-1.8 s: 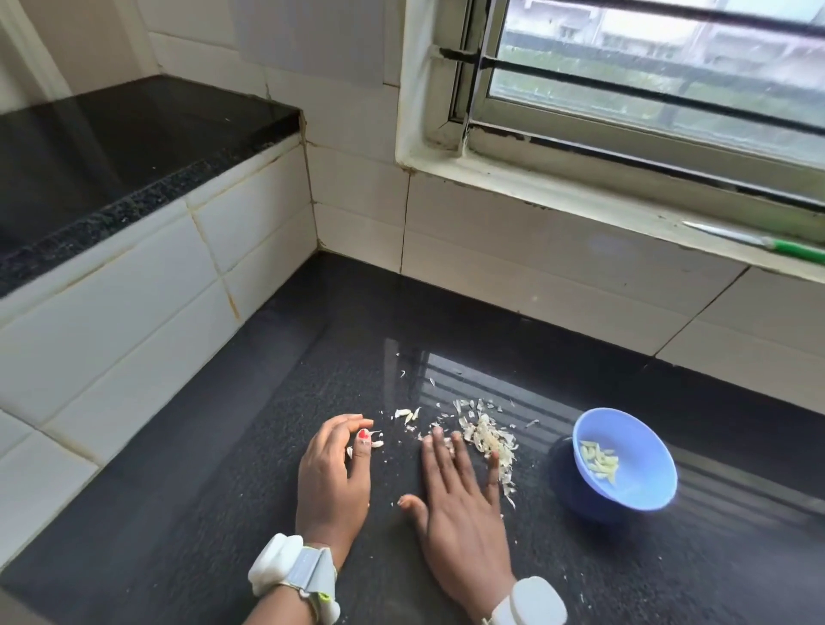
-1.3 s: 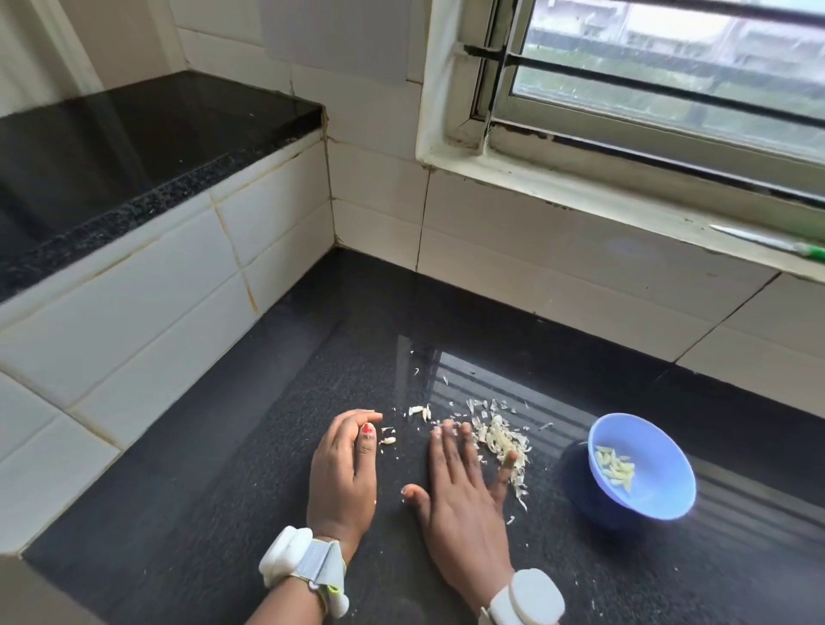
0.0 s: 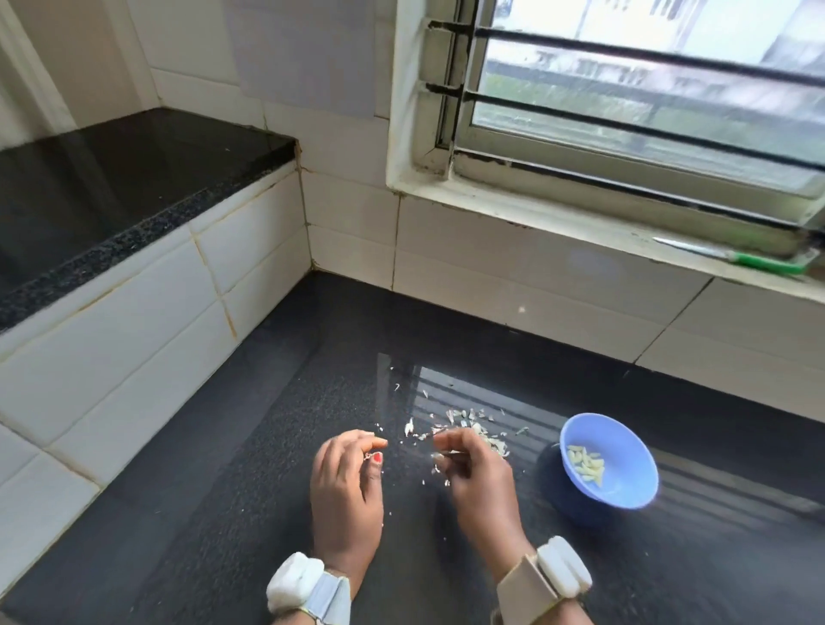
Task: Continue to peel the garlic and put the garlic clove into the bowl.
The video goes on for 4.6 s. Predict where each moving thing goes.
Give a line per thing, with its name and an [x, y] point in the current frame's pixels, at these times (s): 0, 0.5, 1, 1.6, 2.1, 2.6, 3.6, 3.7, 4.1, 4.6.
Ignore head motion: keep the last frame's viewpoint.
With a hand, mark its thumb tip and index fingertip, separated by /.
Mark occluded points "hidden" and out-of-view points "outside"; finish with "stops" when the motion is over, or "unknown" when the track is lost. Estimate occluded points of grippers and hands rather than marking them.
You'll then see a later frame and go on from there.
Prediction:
small garlic clove: [437, 455] [453, 457] [454, 440] [449, 435] [455, 437] [456, 435] [464, 435] [466, 437] [471, 441] [467, 435]
left hand: [374, 452]/[382, 443] [447, 453]/[451, 457] [446, 430]/[457, 445] [438, 425]/[445, 436] [449, 430]/[463, 445] [450, 422]/[451, 440] [454, 446]/[462, 440] [459, 445]/[462, 436] [472, 439]/[473, 433] [464, 436]/[467, 438]
right hand: [443, 464]/[434, 448] [451, 465]/[453, 462] [455, 447]/[450, 447] [452, 441]/[447, 446] [462, 435]/[457, 445] [464, 443]/[471, 448] [469, 443]/[467, 437] stops

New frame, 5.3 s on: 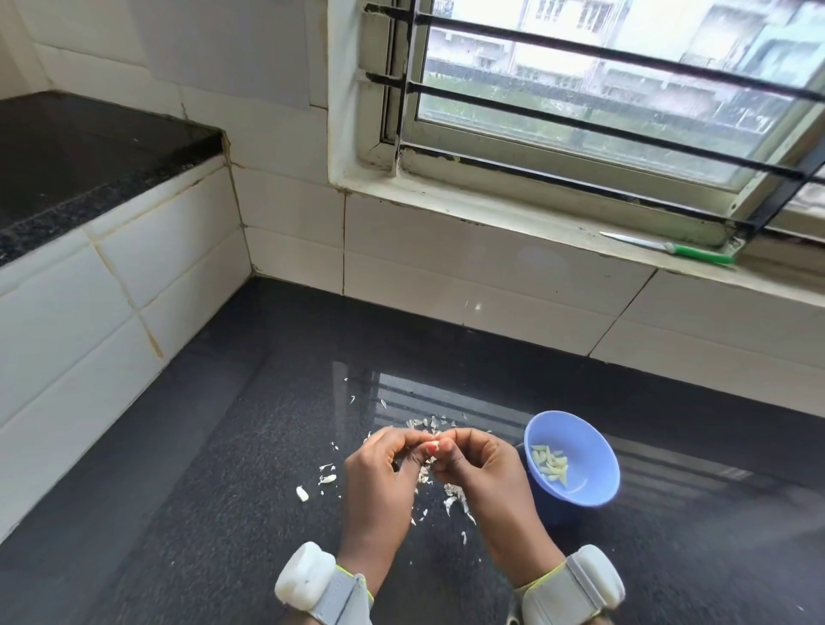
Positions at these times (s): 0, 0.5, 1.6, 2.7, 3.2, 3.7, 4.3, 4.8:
small garlic clove: [433, 445] [433, 445] [459, 440] hidden hidden hidden hidden hidden
slender garlic clove: [367, 442] [367, 442] [367, 442] hidden [397, 466] [402, 457] stops
left hand: [436, 445]/[433, 443] [429, 446]/[438, 460] [418, 470]/[422, 465] [317, 436]/[315, 452] [402, 464]/[400, 474] [398, 457]/[411, 469] [401, 453]/[412, 461] [403, 450]/[414, 453]
right hand: [435, 441]/[430, 447] [433, 446]/[430, 451] [451, 442]/[442, 449] [357, 437]/[341, 440] [398, 460]/[396, 462] [398, 459]/[396, 458] [403, 456]/[407, 457] [405, 461]/[405, 461]

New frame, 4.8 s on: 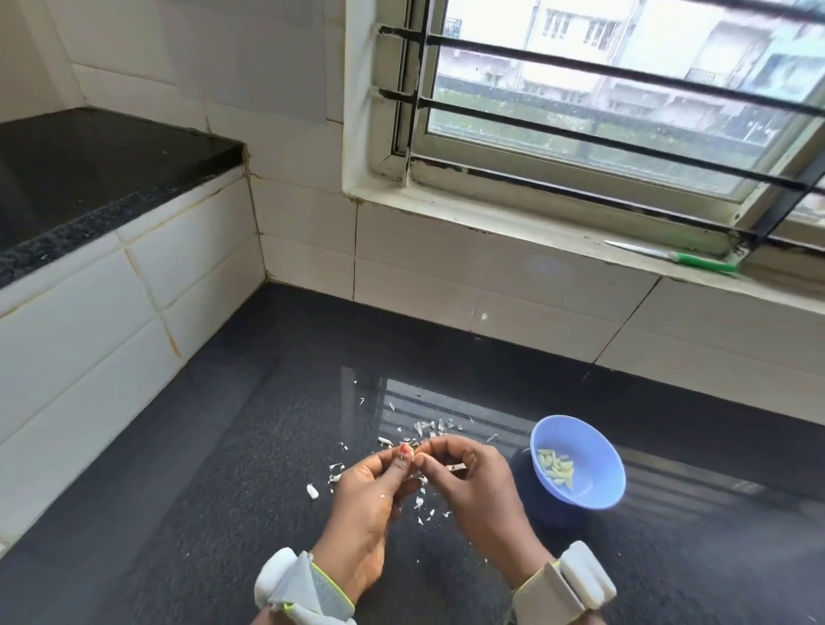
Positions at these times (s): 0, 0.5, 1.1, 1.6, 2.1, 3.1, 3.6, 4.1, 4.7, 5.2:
slender garlic clove: [410, 451] [418, 442] [425, 448] [425, 447] [437, 438] [421, 428] [426, 432] [426, 438] [429, 435] [427, 443]
left hand: [412, 449]/[422, 452] [417, 445]/[420, 440] [433, 453]/[426, 443] [425, 447]/[430, 452] [435, 442]/[443, 447] [418, 427]/[433, 438] [422, 425]/[429, 442] [423, 439]/[437, 435] [429, 437]/[434, 434] [427, 442]/[429, 445]
right hand: [414, 459]/[413, 459] [425, 453]/[419, 448] [426, 448]/[428, 451] [429, 444]/[426, 447] [460, 447]/[447, 436] [438, 433]/[436, 427] [432, 438]/[427, 432] [442, 434]/[429, 432] [432, 440]/[429, 433] [433, 445]/[430, 441]

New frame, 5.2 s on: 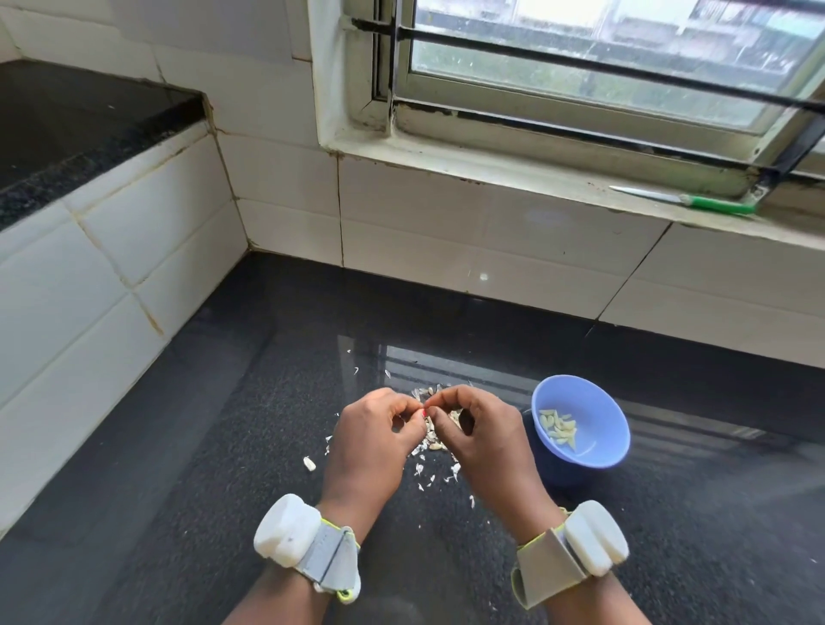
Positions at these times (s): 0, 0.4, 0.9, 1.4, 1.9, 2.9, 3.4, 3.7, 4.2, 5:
slender garlic clove: [424, 411] [429, 403] [450, 399] [440, 401] [440, 400] [570, 416] hidden hidden hidden hidden
tiny garlic clove: hidden hidden hidden hidden hidden hidden [498, 438] [462, 440] [437, 423] [427, 412]
left hand: [423, 411]/[426, 414] [416, 400]/[425, 407] [428, 411]/[415, 373] [440, 403]/[409, 352] [438, 402]/[394, 357] [422, 427]/[439, 438] [420, 425]/[442, 413] [464, 441]/[460, 423] [433, 424]/[420, 409] [424, 412]/[408, 399]
right hand: [429, 413]/[426, 410] [432, 404]/[421, 400] [445, 401]/[436, 413] [439, 405]/[430, 410] [439, 401]/[421, 409] [578, 418]/[582, 438] [512, 381]/[471, 386] [511, 374]/[434, 387] [507, 361]/[442, 363] [430, 417]/[429, 409]

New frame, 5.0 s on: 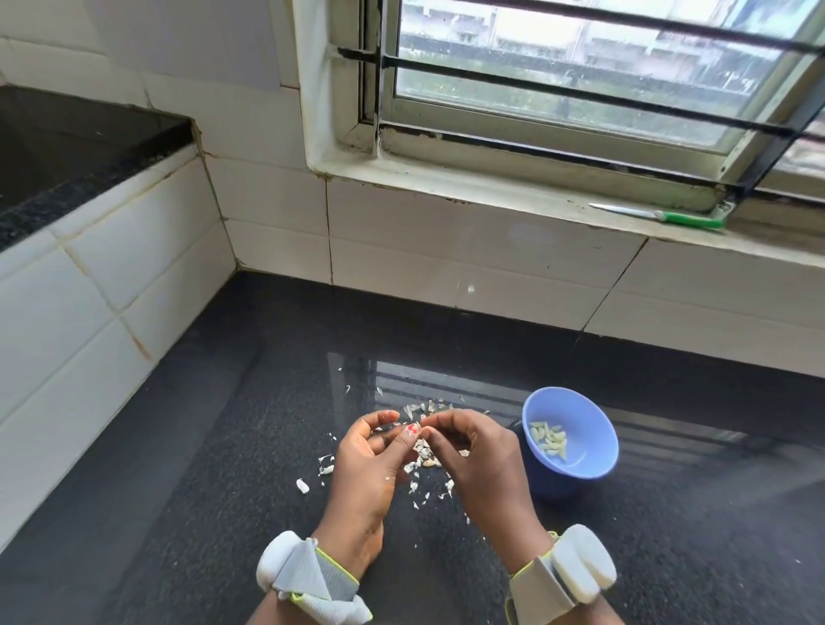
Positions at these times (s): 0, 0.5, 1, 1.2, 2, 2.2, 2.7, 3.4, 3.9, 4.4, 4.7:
tiny garlic clove: [420, 429] [433, 422] [434, 422] [433, 425] [500, 399] [560, 412] hidden hidden hidden hidden hidden
plump white garlic clove: [302, 486] [302, 486] [302, 486] [302, 486] [302, 486] [302, 486] [302, 486] [298, 499] [315, 484] [330, 470] [341, 460]
left hand: [417, 429]/[401, 417] [426, 425]/[428, 426] [427, 433]/[426, 434] [427, 434]/[424, 436] [388, 416]/[392, 435] [361, 409]/[364, 437] [277, 429]/[289, 414] [262, 438]/[279, 421] [272, 441]/[287, 426] [289, 443]/[302, 432] [313, 431]/[320, 431]
right hand: [423, 434]/[422, 426] [433, 421]/[423, 434] [427, 426]/[417, 443] [428, 429]/[415, 444] [502, 402]/[504, 409] [563, 417]/[559, 431] [513, 411]/[489, 400] [320, 485]/[290, 482] [304, 505]/[305, 508] [307, 518]/[314, 519] [345, 459]/[337, 463]

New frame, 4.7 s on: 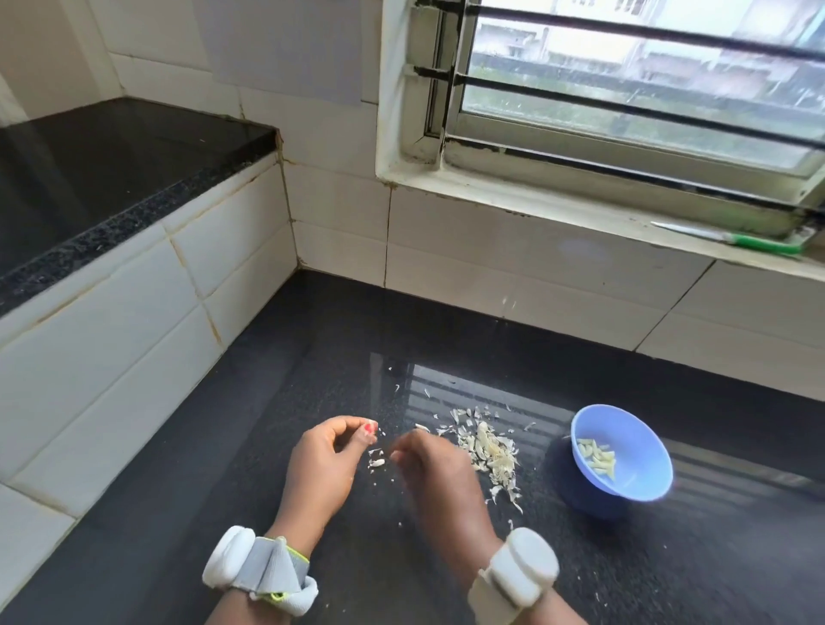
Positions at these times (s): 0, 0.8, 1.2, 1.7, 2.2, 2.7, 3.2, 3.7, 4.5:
plump white garlic clove: [394, 455] [462, 438] [463, 426] [466, 430] [460, 428] [461, 428] [456, 437] [461, 443] [470, 434]
left hand: [369, 425]/[377, 425] [453, 432]/[465, 448] [459, 424]/[477, 434] [463, 426]/[470, 431] [455, 424]/[465, 432] [455, 425]/[467, 433] [451, 440]/[466, 445] [462, 442]/[468, 457] [468, 431]/[472, 438]
right hand: [398, 454]/[390, 457] [474, 443]/[468, 439] [459, 430]/[460, 429] [466, 435]/[466, 430] [463, 435]/[460, 428] [464, 431]/[460, 426] [464, 439]/[456, 432] [476, 432]/[473, 428] [466, 441]/[468, 433]

